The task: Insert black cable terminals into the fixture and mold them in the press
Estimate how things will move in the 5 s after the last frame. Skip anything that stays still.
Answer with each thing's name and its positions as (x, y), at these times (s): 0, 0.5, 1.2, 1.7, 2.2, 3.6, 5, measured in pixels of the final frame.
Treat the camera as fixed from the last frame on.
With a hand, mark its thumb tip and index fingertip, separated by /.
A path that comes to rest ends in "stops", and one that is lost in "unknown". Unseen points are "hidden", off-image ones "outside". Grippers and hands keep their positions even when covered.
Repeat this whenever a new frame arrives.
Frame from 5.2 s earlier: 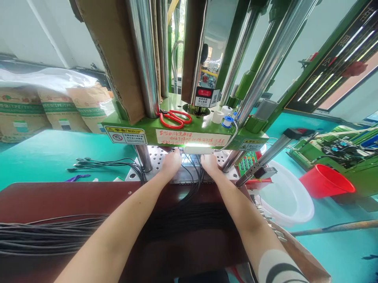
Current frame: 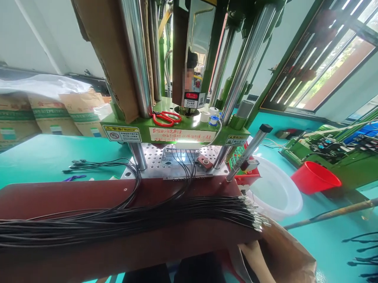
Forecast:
black cable bunch with metal terminals: hidden hidden hidden hidden hidden (210, 190) (216, 232)
right hand: (238, 237)/(236, 226) (239, 238)/(238, 230) (238, 236)/(238, 226) (236, 235)/(239, 226) (240, 239)/(238, 227) (222, 226)/(212, 216) (227, 207)/(215, 194)

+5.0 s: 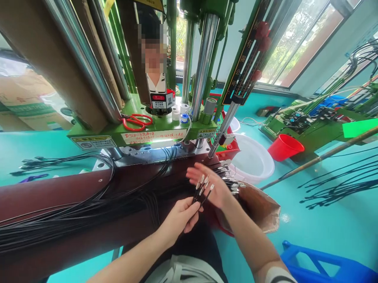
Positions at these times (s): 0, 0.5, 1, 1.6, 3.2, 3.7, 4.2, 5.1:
black cable bunch with metal terminals: (197, 199) (198, 202) (179, 189) (182, 193) (189, 191) (193, 190) (182, 186) (185, 185)
slotted metal fixture bar: hidden hidden (179, 158) (195, 170) (202, 171) (197, 167) stops
left hand: (202, 200)/(201, 209) (205, 188)/(205, 196) (188, 179)/(188, 184) (191, 181)/(188, 185) (198, 181)/(195, 186) (202, 189)/(197, 192) (187, 174)/(190, 179) (190, 176)/(191, 180)
right hand: (204, 177)/(193, 168) (192, 178)/(180, 173) (188, 159)/(181, 155) (205, 185)/(200, 183) (210, 183)/(205, 177) (209, 185)/(203, 179) stops

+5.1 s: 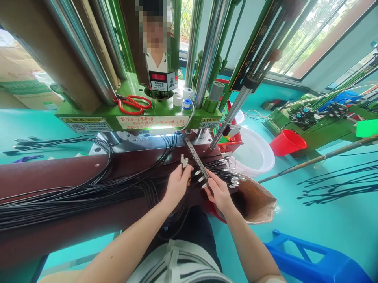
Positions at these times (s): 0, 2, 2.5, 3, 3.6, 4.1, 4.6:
black cable bunch with metal terminals: (185, 176) (185, 173) (185, 177) (185, 180) (185, 184) (186, 183) (183, 185)
slotted metal fixture bar: (197, 160) (200, 166) (197, 163) (195, 165) (196, 166) (196, 166) (192, 168)
left hand: (191, 166)/(191, 171) (197, 162)/(189, 169) (192, 162)/(189, 168) (189, 161)/(185, 169) (184, 163)/(177, 175) (182, 164)/(174, 174) (181, 165)/(173, 175)

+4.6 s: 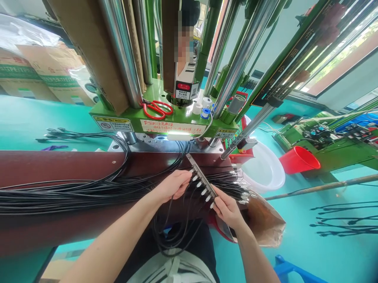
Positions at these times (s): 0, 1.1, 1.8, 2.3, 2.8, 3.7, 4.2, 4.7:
black cable bunch with metal terminals: (182, 151) (182, 151) (182, 151) (182, 151) (182, 151) (183, 149) (186, 145) (191, 152)
black cable bunch with metal terminals: (191, 193) (191, 176) stops
slotted metal fixture bar: (202, 177) (183, 160) (183, 160) (184, 160) (184, 161) (190, 161) stops
left hand: (194, 174)/(185, 183) (158, 169)/(159, 174) (161, 158)/(160, 162) (161, 157)/(160, 161) (160, 156)/(159, 160) (182, 138)/(183, 139) (184, 135)/(186, 133) (190, 136)/(197, 139)
right hand: (216, 197)/(209, 185) (200, 159)/(194, 159) (203, 153)/(200, 154) (180, 118)/(182, 115) (180, 119)/(180, 118) (231, 164)/(228, 159) unknown

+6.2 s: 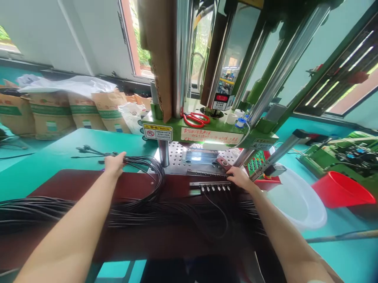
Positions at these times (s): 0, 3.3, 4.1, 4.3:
black cable bunch with metal terminals: (216, 200) (207, 170) stops
slotted metal fixture bar: (210, 184) (204, 155) hidden hidden
left hand: (127, 152)/(120, 154) (196, 151)/(195, 150) (205, 152)/(202, 151) (204, 154)/(203, 152)
right hand: (229, 177)/(226, 175) (213, 153)/(212, 155) (210, 151)/(207, 151) (206, 154)/(206, 152)

